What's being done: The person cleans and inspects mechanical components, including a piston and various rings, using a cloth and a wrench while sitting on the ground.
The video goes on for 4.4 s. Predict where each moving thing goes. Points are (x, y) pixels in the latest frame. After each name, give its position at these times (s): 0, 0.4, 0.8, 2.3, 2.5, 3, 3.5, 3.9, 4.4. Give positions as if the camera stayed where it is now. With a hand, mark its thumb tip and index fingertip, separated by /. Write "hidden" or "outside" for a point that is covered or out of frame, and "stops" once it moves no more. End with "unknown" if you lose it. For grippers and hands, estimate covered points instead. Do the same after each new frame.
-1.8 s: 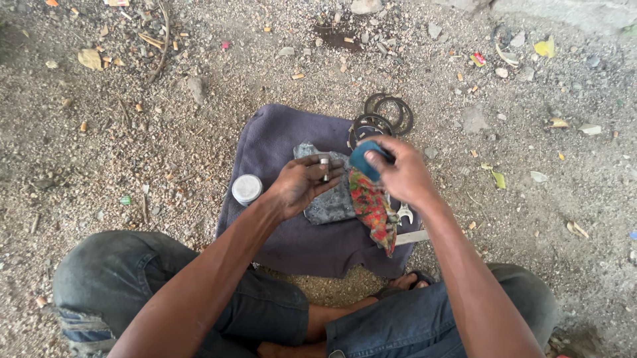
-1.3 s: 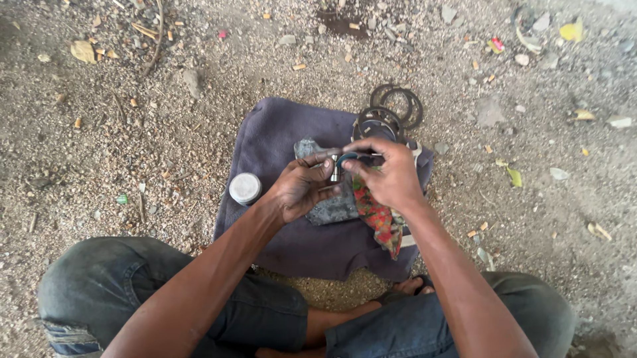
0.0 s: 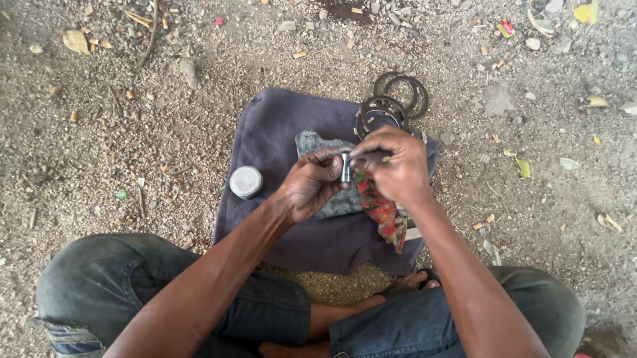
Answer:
small shiny metal piston pin: (345, 167) (341, 160) (345, 163) (346, 165) (344, 165) (347, 161) (350, 171) (346, 154) (342, 156)
teal-backed piece of sandpaper: (366, 159) (376, 139) (361, 151) (363, 155) (363, 156) (383, 143) (360, 162) hidden hidden
right hand: (360, 160)/(355, 154) (371, 143)/(366, 133) (354, 157)/(346, 150) (367, 149)/(349, 145) (357, 148)/(345, 144) (380, 139)/(375, 132) (362, 156)/(347, 152) (353, 174)/(332, 169) (350, 180)/(332, 172)

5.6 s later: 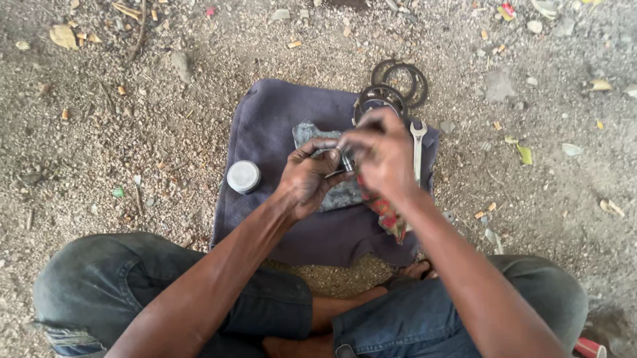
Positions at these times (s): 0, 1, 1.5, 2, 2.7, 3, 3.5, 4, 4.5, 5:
small shiny metal piston pin: (347, 162) (349, 161) (342, 148) (341, 145) (348, 151) (351, 154) (350, 158) (348, 162) hidden hidden
teal-backed piece of sandpaper: hidden hidden (382, 135) (365, 139) (341, 136) (344, 147) (371, 155) (345, 158) (311, 160) (311, 163)
left hand: (338, 161)/(340, 142) (338, 156)/(339, 145) (329, 143)/(335, 134) (342, 155)/(341, 146) (345, 156)/(342, 156) (350, 164)/(321, 152) (359, 182)/(343, 130) (353, 171)/(336, 137) (295, 138)/(325, 136) (271, 115)/(277, 115)
right hand: (357, 145)/(340, 138) (364, 142)/(344, 135) (375, 136)/(373, 124) (356, 136)/(362, 115) (350, 143)/(335, 128) (372, 129)/(335, 149) (394, 116)/(366, 147) (356, 131)/(330, 152) (311, 171)/(313, 146) (311, 170)/(308, 152)

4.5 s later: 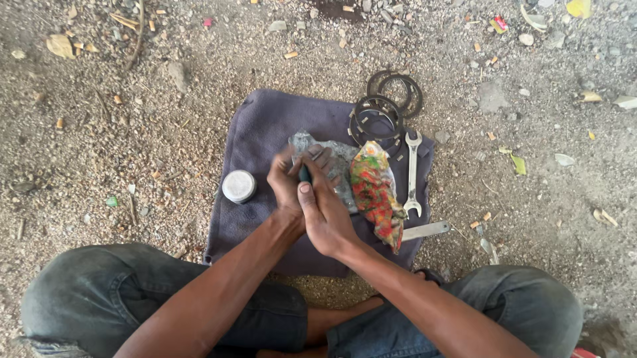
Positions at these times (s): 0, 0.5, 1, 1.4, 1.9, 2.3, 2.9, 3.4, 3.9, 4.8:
teal-backed piece of sandpaper: (305, 174) (305, 177) (311, 164) (312, 170) (307, 167) (303, 173) (286, 176) (288, 174) (285, 170) (290, 171)
left hand: (289, 152)/(320, 148) (265, 129)/(272, 128) (282, 122)/(301, 133) (284, 130)/(305, 129) (281, 117)/(304, 142) (278, 125)/(294, 126) (279, 120)/(333, 125) (296, 129)/(334, 126) (270, 119)/(334, 130) (268, 116)/(338, 123)
right hand: (305, 185)/(307, 159) (304, 185)/(302, 165) (321, 179)/(313, 153) (320, 174)/(313, 148) (312, 191)/(313, 155) (310, 196)/(311, 161) (299, 208)/(286, 178) (307, 203)/(292, 176) (301, 198)/(288, 174) (308, 195)/(293, 172)

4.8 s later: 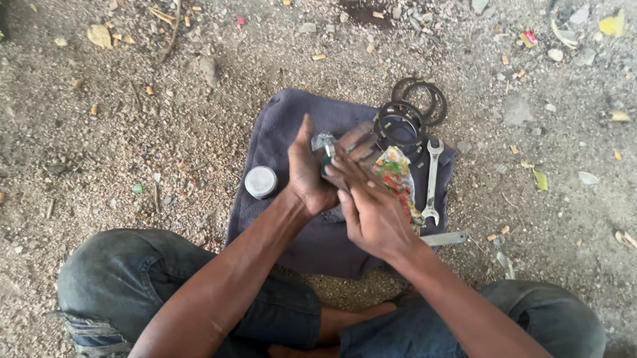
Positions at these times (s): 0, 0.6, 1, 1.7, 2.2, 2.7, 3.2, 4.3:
small shiny metal piston pin: (329, 150) (350, 152) (362, 153) (362, 156) (365, 154) (361, 162) hidden hidden
teal-backed piece of sandpaper: (326, 166) (388, 149) (402, 139) (377, 156) (381, 165) (369, 165) (371, 174) (363, 167)
left hand: (306, 112)/(372, 124) (348, 165)/(351, 135) (356, 154)/(363, 144) (356, 146)/(357, 146) (351, 149)/(352, 145) (354, 152)/(359, 146) (366, 155)/(368, 149) (351, 151)/(346, 181)
right hand: (342, 190)/(330, 167) (402, 146)/(394, 145) (412, 152)/(406, 127) (377, 158)/(369, 147) (370, 179)/(368, 157) (369, 170)/(363, 161) (371, 165)/(363, 169) (373, 179)/(367, 161)

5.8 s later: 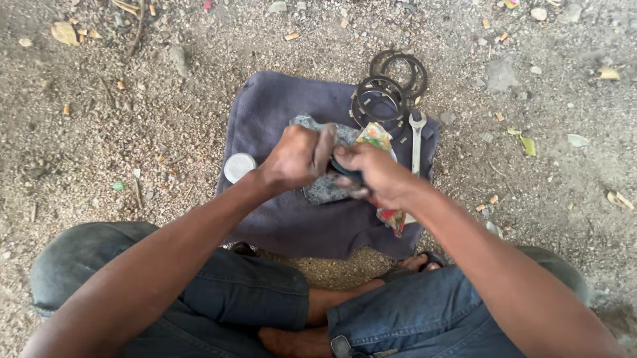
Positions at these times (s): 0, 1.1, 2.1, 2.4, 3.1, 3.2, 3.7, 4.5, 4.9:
teal-backed piece of sandpaper: (345, 171) (349, 172) (335, 153) (348, 177) (362, 138) (365, 141) (338, 148) (349, 155) (347, 160)
left hand: (332, 136)/(328, 143) (334, 138)/(324, 148) (323, 126)/(319, 150) (327, 138)/(315, 156) (324, 126)/(313, 153) (323, 126)/(315, 158) (320, 119)/(322, 154) (323, 117)/(318, 151) (328, 123)/(324, 159)
right hand: (338, 152)/(335, 159) (334, 154)/(336, 161) (333, 162)/(339, 162) (335, 161)/(334, 169) (350, 133)/(345, 135) (340, 145)/(342, 135) (330, 156)/(332, 136) (329, 155)/(333, 148) (325, 155)/(331, 148)

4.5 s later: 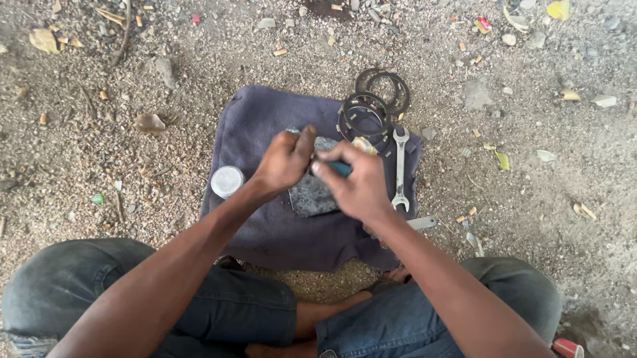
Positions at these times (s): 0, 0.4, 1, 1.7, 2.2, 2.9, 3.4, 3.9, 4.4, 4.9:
small shiny metal piston pin: hidden hidden hidden hidden hidden hidden (290, 156) (236, 135) hidden hidden
teal-backed piece of sandpaper: (337, 168) (335, 173) (338, 165) (331, 171) (332, 180) (335, 175) (358, 151) (370, 141) (387, 145) hidden
red and green floral rag: (364, 147) (364, 147) (364, 147) (364, 147) (364, 147) (364, 147) (364, 147) (364, 147) (364, 147) (367, 193)
left hand: (312, 129)/(306, 162) (316, 135)/(312, 171) (312, 139)/(310, 146) (317, 136)/(305, 147) (320, 158)/(321, 175) (310, 139)/(310, 147) (291, 131)/(274, 152) (235, 145)/(236, 138) (237, 146)/(237, 137) (285, 148)/(284, 145)
right hand: (318, 167)/(322, 161) (315, 168)/(320, 161) (316, 169)/(323, 162) (324, 156)/(327, 162) (313, 180)/(319, 174) (319, 179)/(328, 174) (357, 127)/(354, 137) (355, 144)/(362, 133) (373, 148)/(376, 134) (353, 175)/(370, 165)

